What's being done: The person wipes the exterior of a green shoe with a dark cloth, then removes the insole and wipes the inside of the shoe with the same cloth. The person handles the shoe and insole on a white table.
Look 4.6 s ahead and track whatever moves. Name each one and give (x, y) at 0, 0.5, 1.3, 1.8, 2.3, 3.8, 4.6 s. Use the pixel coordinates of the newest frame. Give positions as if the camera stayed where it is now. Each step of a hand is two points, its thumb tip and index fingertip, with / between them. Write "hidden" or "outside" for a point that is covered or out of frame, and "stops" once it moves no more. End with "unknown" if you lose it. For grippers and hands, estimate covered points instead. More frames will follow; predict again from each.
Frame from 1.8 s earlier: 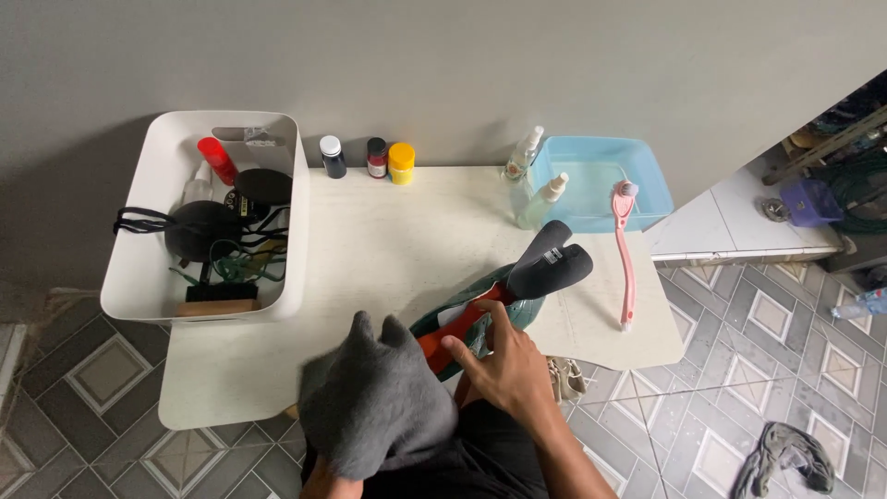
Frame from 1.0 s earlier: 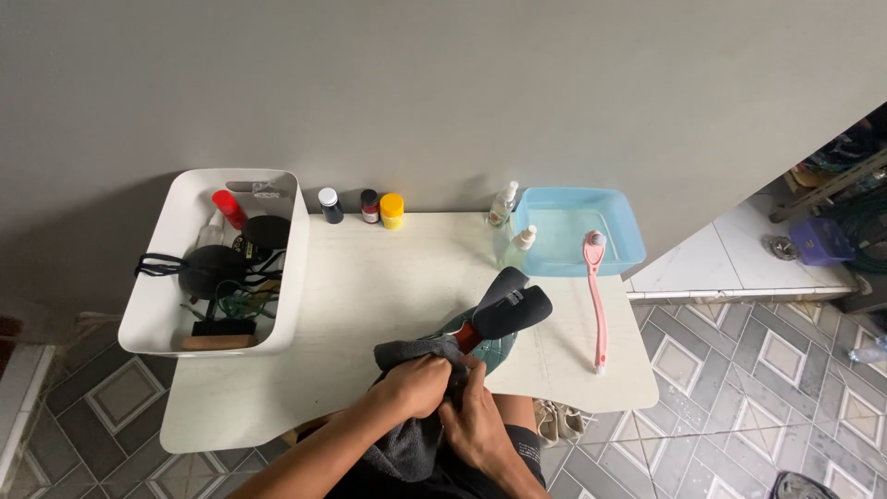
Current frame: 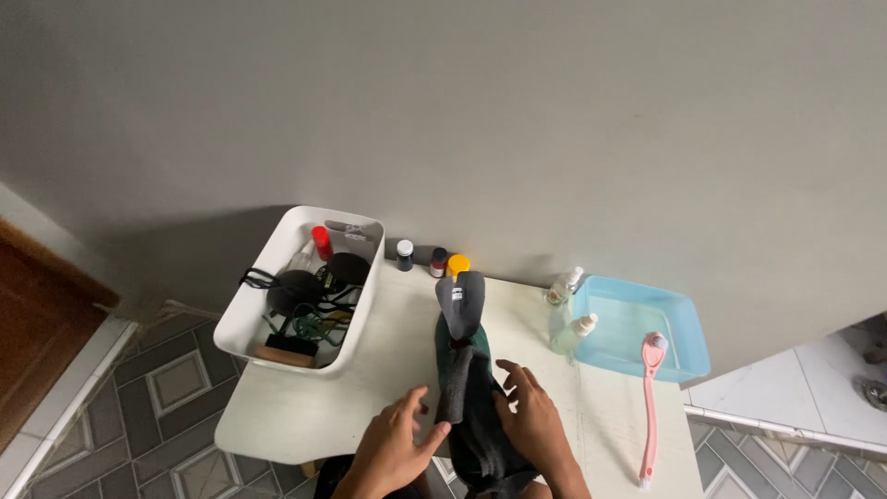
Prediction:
green shoe: (462, 363) (460, 367) (467, 377) (465, 381) (469, 376) (469, 383) (468, 375)
dark grey cloth: (478, 423) (474, 417) (513, 416) (512, 414) (506, 392) (507, 394) (511, 397)
left hand: (448, 424)/(428, 389) (462, 403)/(477, 400) (469, 327)/(467, 301) (471, 335)/(473, 314) (469, 318)/(469, 317) stops
right hand: (498, 396)/(498, 364) (482, 425)/(476, 396) (467, 407)/(465, 359) (469, 375)/(458, 337) (475, 408)/(459, 367) (470, 371)/(462, 344) (472, 405)/(461, 359)

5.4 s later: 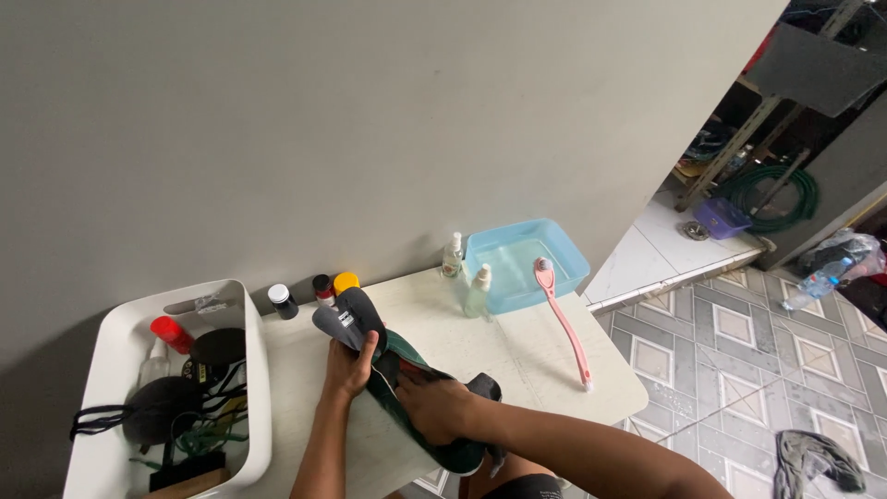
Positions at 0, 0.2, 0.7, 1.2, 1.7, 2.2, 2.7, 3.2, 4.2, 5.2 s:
dark grey cloth: (471, 392) (468, 395) (452, 395) (464, 395) (448, 391) (465, 396) (432, 394) (473, 390) (481, 405) (425, 400)
left hand: (375, 331)/(378, 321) (376, 332)/(376, 322) (381, 330)/(380, 340) (376, 330)/(378, 331) (375, 324)/(368, 342) (377, 333)/(378, 339) (373, 326)/(377, 335) (381, 334)/(376, 335) (386, 341)/(373, 328) (384, 337)/(371, 325)
right hand: (423, 423)/(393, 386) (407, 401)/(384, 372) (387, 381)/(379, 355) (404, 394)/(392, 384) (405, 410)/(388, 392) (392, 394)/(382, 373) (436, 437)/(428, 429) (415, 397)/(385, 370) (413, 408)/(391, 379) (433, 438)/(427, 436)

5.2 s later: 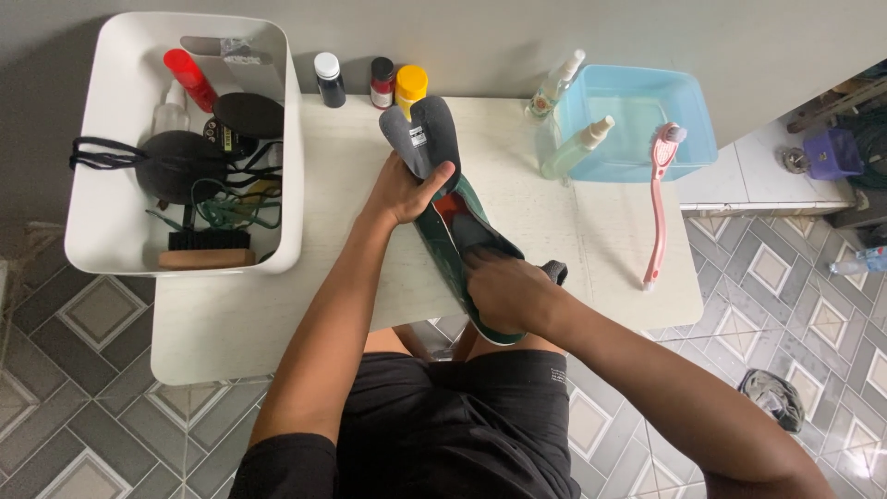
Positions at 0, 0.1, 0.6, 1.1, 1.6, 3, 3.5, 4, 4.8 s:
green shoe: (460, 236) (461, 238) (465, 242) (463, 247) (465, 251) (468, 252) (467, 247) (467, 250) (459, 247)
dark grey cloth: (482, 249) (478, 238) (529, 265) (485, 255) (480, 241) (531, 267) (485, 252) (534, 271) (485, 258)
left hand: (459, 164)/(439, 145) (460, 164)/(438, 146) (463, 169)/(438, 152) (453, 162)/(445, 149) (457, 166)/(445, 168) (457, 170)/(444, 171) (457, 166)/(449, 164) (457, 165)/(448, 150) (459, 172)/(435, 147)
right hand: (483, 291)/(473, 286) (485, 289)/(470, 272) (453, 245)/(439, 213) (485, 302)/(479, 296) (471, 290)/(451, 242) (464, 263)/(435, 216) (499, 307)/(498, 309) (469, 269)/(450, 228) (494, 302)/(489, 308)

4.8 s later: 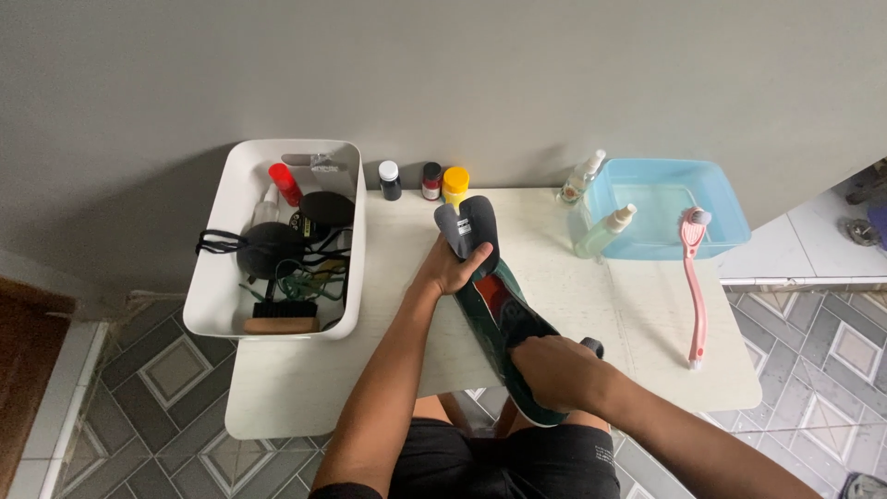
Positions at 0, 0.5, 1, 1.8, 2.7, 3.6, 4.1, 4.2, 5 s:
dark grey cloth: (524, 330) (575, 345) (524, 327) (587, 347) (584, 340) (573, 337) (586, 344) (587, 351) (588, 343)
right hand: (533, 373)/(528, 379) (495, 328)/(475, 284) (535, 381)/(526, 371) (500, 343)/(483, 327) (487, 323)/(460, 296) (495, 332)/(478, 275) (503, 340)/(470, 284) (513, 349)/(484, 282) (496, 338)/(462, 301)

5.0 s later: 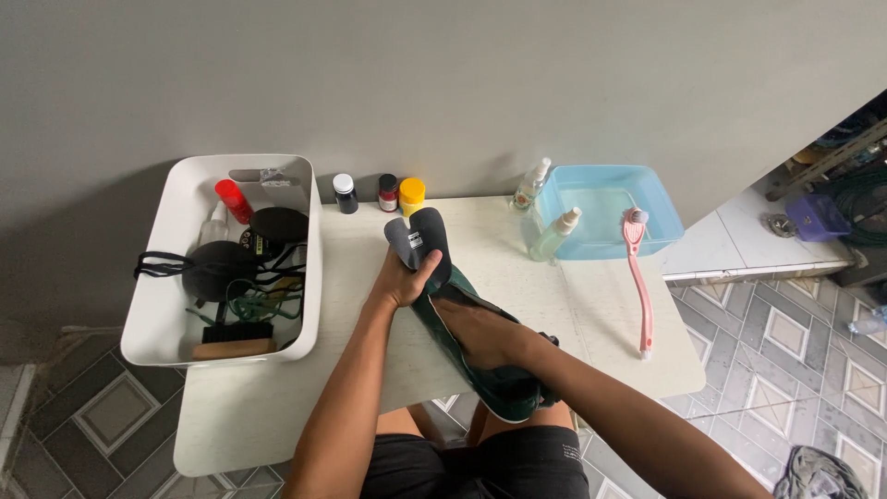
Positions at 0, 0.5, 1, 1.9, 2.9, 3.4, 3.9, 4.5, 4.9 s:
dark grey cloth: (545, 342) (495, 319) (536, 338) (539, 344) (479, 324) (534, 347) (518, 368) (487, 318) (533, 339)
right hand: (457, 346)/(423, 311) (489, 368)/(453, 308) (439, 333)/(429, 283) (462, 341)/(421, 292) (480, 373)/(482, 381) (457, 332)/(433, 289) (444, 327)/(421, 304) (484, 360)/(453, 313) (444, 330)/(424, 301)

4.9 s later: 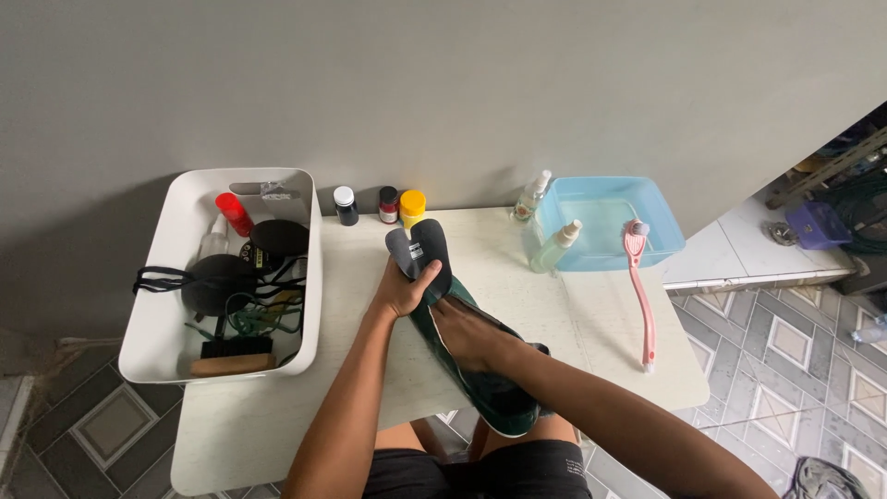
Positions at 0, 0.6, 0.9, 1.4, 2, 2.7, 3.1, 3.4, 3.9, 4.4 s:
dark grey cloth: (534, 351) (473, 322) (533, 353) (544, 361) (533, 357) (480, 342) (532, 359) (531, 357) (500, 337) (529, 408)
left hand: (445, 265)/(434, 248) (440, 264)/(435, 254) (441, 261)/(439, 256) (438, 260)/(429, 270) (441, 262)/(425, 276) (444, 264)/(430, 271) (447, 266)/(431, 272) (445, 266)/(432, 278) (445, 263)/(431, 266) (448, 261)/(431, 256)
right hand: (444, 342)/(424, 312) (477, 366)/(457, 334) (457, 341)/(427, 304) (465, 362)/(427, 337) (460, 344)/(427, 303) (484, 381)/(464, 370) (467, 360)/(435, 312) (437, 351)/(417, 306) (478, 365)/(440, 320) (456, 367)/(422, 327)

